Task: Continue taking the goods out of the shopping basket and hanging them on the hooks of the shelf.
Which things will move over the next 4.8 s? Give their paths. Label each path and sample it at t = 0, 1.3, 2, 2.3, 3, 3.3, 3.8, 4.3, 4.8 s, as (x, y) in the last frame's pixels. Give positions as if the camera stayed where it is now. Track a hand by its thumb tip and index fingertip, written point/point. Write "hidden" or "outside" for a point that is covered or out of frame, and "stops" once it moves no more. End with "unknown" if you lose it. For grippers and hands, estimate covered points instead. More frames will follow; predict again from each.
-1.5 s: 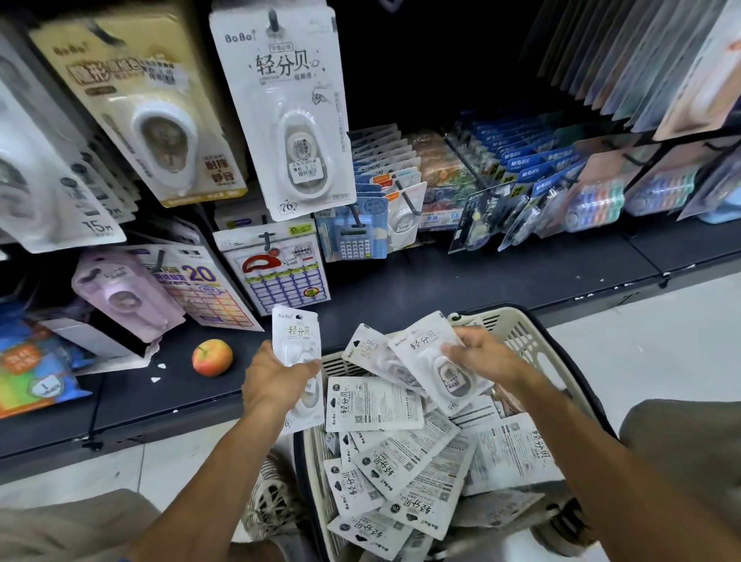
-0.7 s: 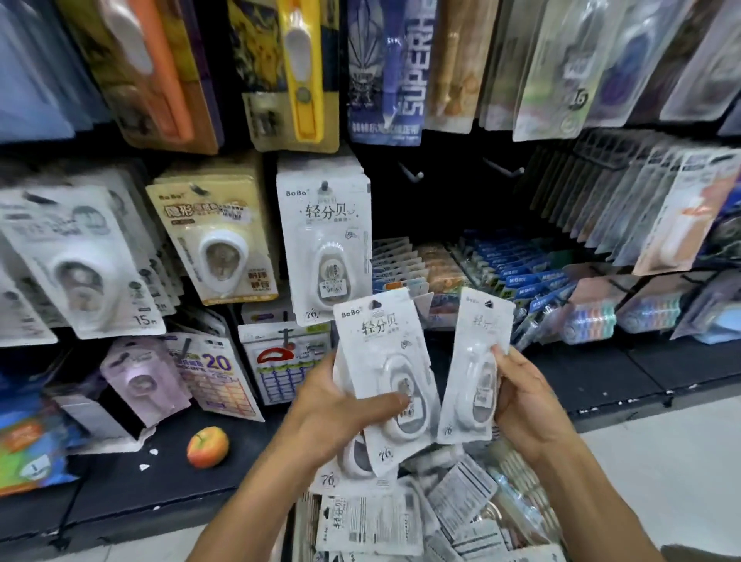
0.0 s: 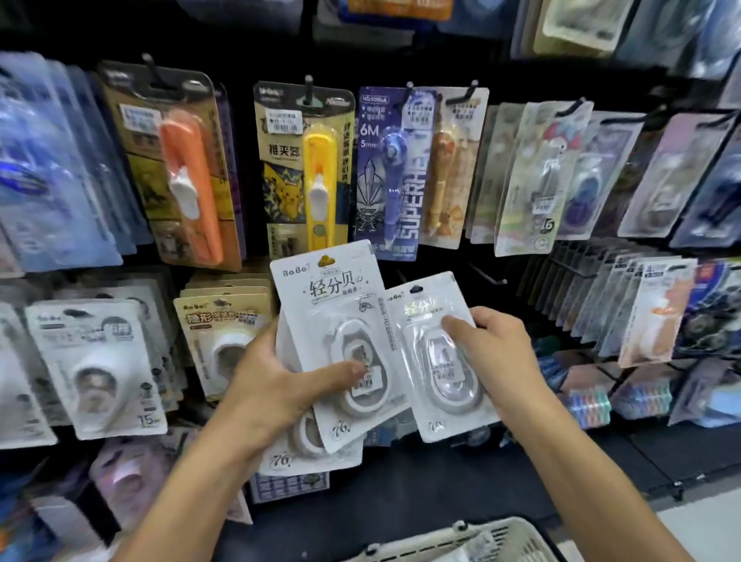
white BoBo correction tape pack: (441, 357) (391, 289) hidden hidden hidden hidden hidden hidden hidden
white BoBo correction tape pack: (344, 344) (350, 374) (422, 342) hidden hidden hidden hidden hidden hidden
white BoBo correction tape pack: (304, 431) (295, 348) (335, 356) (392, 362) (413, 330) (399, 319) stops
left hand: (364, 381)/(340, 317) (350, 360)/(334, 327) (343, 343)/(334, 315) (368, 351)/(362, 342) (363, 389)/(347, 332) (339, 481)/(345, 423) outside outside outside/(324, 554)
right hand: (441, 317)/(441, 332) (351, 405)/(377, 352) (414, 369)/(424, 326) (391, 371)/(410, 331) (416, 354)/(420, 315) outside outside outside outside

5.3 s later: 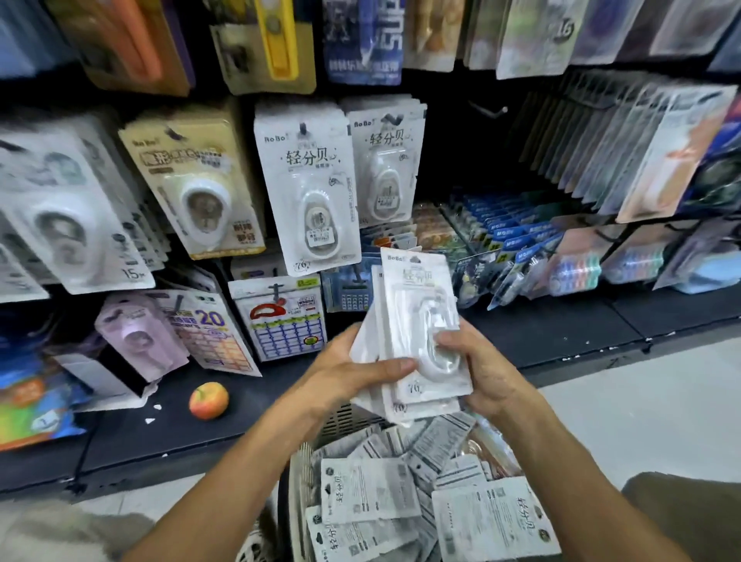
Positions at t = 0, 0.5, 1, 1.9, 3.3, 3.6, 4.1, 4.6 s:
white BoBo correction tape pack: (425, 326) (446, 184) (419, 179) hidden hidden hidden hidden hidden
white BoBo correction tape pack: (384, 353) (363, 214) (309, 156) (418, 179) (396, 155) hidden hidden hidden
white BoBo correction tape pack: (364, 353) (280, 175) (198, 126) (281, 150) (319, 166) (378, 190) (394, 175) (369, 158)
left hand: (410, 372)/(394, 330) (331, 255)/(311, 178) (268, 211)/(260, 145) (325, 211)/(284, 148) (331, 200)/(327, 173) (381, 217)/(378, 186) (354, 231)/(341, 176) (347, 295)/(344, 248)
right hand: (427, 343)/(412, 314) (470, 190)/(477, 188) (430, 203)/(440, 177) (432, 205)/(441, 165) (380, 211)/(410, 171) (381, 217)/(405, 177) (394, 174)/(399, 128) (431, 335)/(425, 310)

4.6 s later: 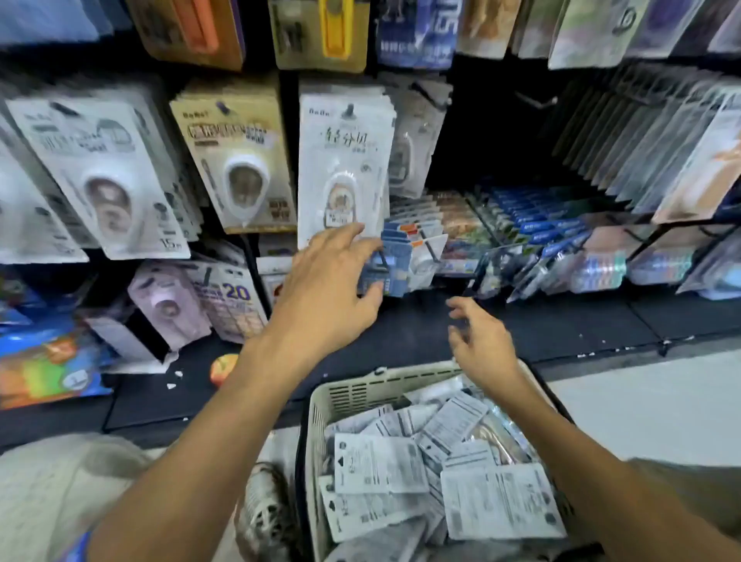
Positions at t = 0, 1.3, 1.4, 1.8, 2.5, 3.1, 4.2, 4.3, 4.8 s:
white BoBo correction tape pack: hidden hidden hidden hidden hidden (377, 456) (374, 453) (373, 450) (417, 439)
left hand: (380, 281)/(379, 234) (371, 470)/(356, 435) (372, 472)/(358, 439) (349, 485)/(353, 458) (358, 478)/(362, 486) (366, 384)/(366, 399) (348, 450)/(348, 414) (346, 447)/(344, 412) (354, 423)/(343, 406)
right hand: (454, 327)/(449, 301) (470, 487)/(480, 468) (458, 456)/(470, 465) (455, 480)/(442, 457) (391, 537)/(381, 463) (395, 465)/(410, 422) (374, 493)/(385, 435) (370, 485)/(386, 433) (411, 463)/(413, 413)

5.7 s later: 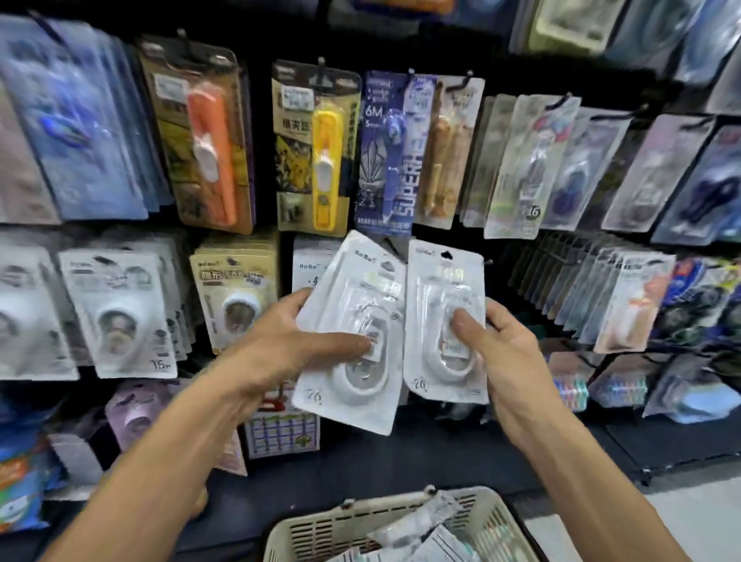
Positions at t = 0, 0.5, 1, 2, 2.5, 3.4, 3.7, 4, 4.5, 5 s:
white BoBo correction tape pack: (446, 322) (422, 320) hidden hidden hidden hidden hidden hidden hidden hidden
white BoBo correction tape pack: (357, 336) (316, 289) (354, 301) (385, 237) (385, 237) (385, 237) (385, 237) hidden hidden hidden
white BoBo correction tape pack: (318, 307) (256, 264) (302, 276) (363, 315) (416, 314) (408, 325) (431, 328) (407, 311) (387, 283) (389, 320)
white BoBo correction tape pack: hidden hidden hidden (321, 304) (315, 292) (331, 307) (330, 308) (329, 311) (328, 307) (334, 335)
left hand: (360, 354)/(349, 301) (321, 323)/(307, 271) (354, 308)/(341, 288) (363, 311)/(353, 299) (304, 287)/(308, 275) (365, 341)/(356, 297) (358, 343)/(351, 300) (358, 344)/(351, 299) (356, 349)/(354, 307) (348, 506)/(360, 464)
right hand: (451, 315)/(446, 297) (423, 303)/(446, 315) (369, 329)/(399, 297) (368, 340)/(397, 307) (425, 324)/(434, 297) (420, 337)/(424, 305) (444, 349)/(447, 315) (414, 326)/(418, 297) (384, 297)/(389, 264) outside

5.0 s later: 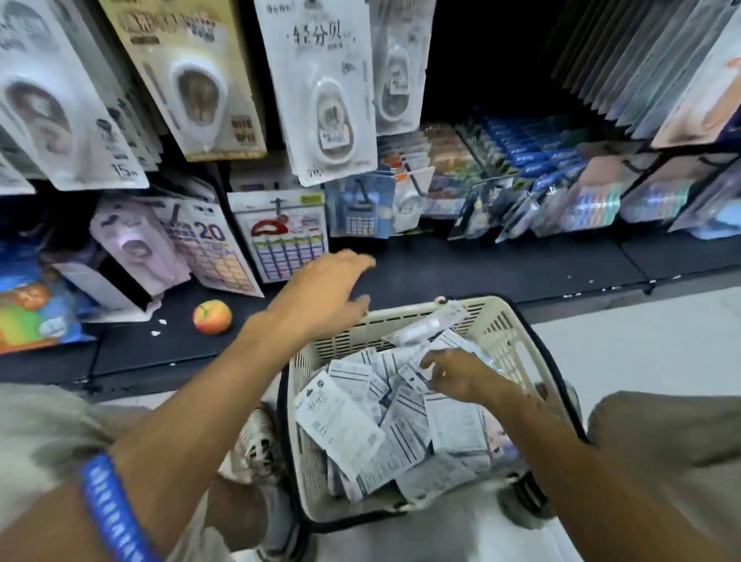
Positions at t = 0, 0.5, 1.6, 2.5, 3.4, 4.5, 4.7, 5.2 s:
white BoBo correction tape pack: hidden hidden (387, 354) (366, 387) (367, 353) (368, 360) (378, 342) (438, 171)
white BoBo correction tape pack: hidden hidden hidden hidden hidden (384, 295) (380, 261) (480, 22)
white BoBo correction tape pack: (338, 423) (354, 433) (344, 370) (357, 430) (403, 397) (398, 384) (415, 350) (526, 136)
light blue correction tape pack: (425, 324) (425, 324) (425, 324) (430, 321) hidden (474, 320) (452, 248) (652, 56)
left hand: (361, 311)/(372, 277) (335, 419)/(351, 394) (356, 346)/(356, 352) (366, 394)/(367, 365) (374, 334)/(382, 348) (387, 364)/(373, 330) (401, 337)/(386, 296) (472, 161)/(447, 101)
right hand: (437, 388)/(426, 375) (483, 400)/(481, 389) (411, 364)/(409, 370) (446, 324)/(457, 298) (382, 318)/(394, 325) (489, 310)/(470, 294) (505, 259)/(485, 273) (689, 19)/(665, 50)

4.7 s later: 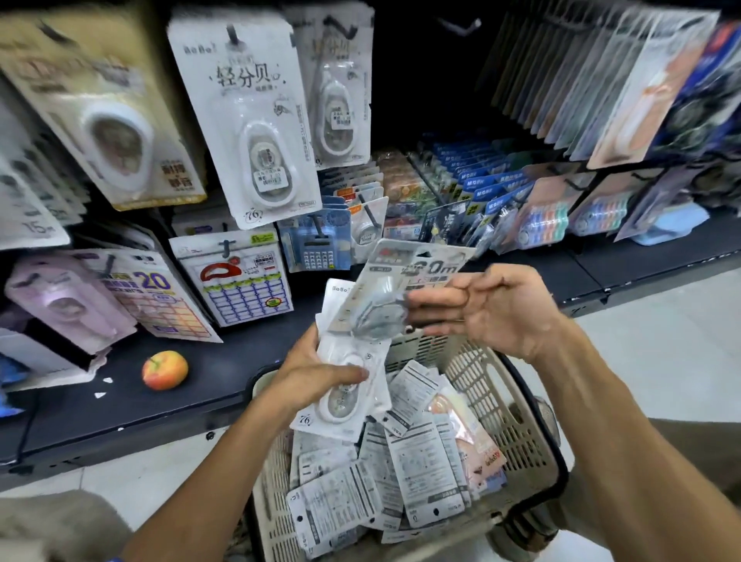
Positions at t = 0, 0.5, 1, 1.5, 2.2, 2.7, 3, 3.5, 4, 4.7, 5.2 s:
white BoBo correction tape pack: (342, 382) (379, 210) (391, 152) (399, 150) (361, 82) (373, 103) (379, 113) hidden hidden hidden hidden
white BoBo correction tape pack: (338, 295) (403, 72) (401, 14) (397, 9) (269, 101) (211, 83) (236, 94) (373, 117) (374, 118) (335, 22) (335, 22)
white BoBo correction tape pack: (379, 392) (436, 223) (469, 167) (477, 165) (276, 195) (203, 185) (228, 196) (272, 161) (230, 120) (374, 146) (376, 115)
light blue correction tape pack: (399, 290) (569, 95) (622, 99) (597, 0) outside stops
left hand: (366, 375)/(348, 332) (412, 199)/(384, 138) (426, 159)/(406, 98) (438, 147)/(403, 96) (284, 75)/(252, 14) (206, 45)/outside (223, 53)/outside (234, 66)/(240, 29) (173, 33)/outside (273, 133)/(274, 85) (295, 173)/(268, 77)
right hand: (460, 289)/(441, 305) (602, 54)/(586, 82) (624, 52)/(603, 86) (578, 9)/(576, 39) (384, 77)/(379, 66) (387, 76)/(381, 58) (405, 96)/(418, 82) (375, 114)/(373, 96) (401, 129)/(418, 92) (385, 148)/(380, 106) (392, 125)/(390, 85)

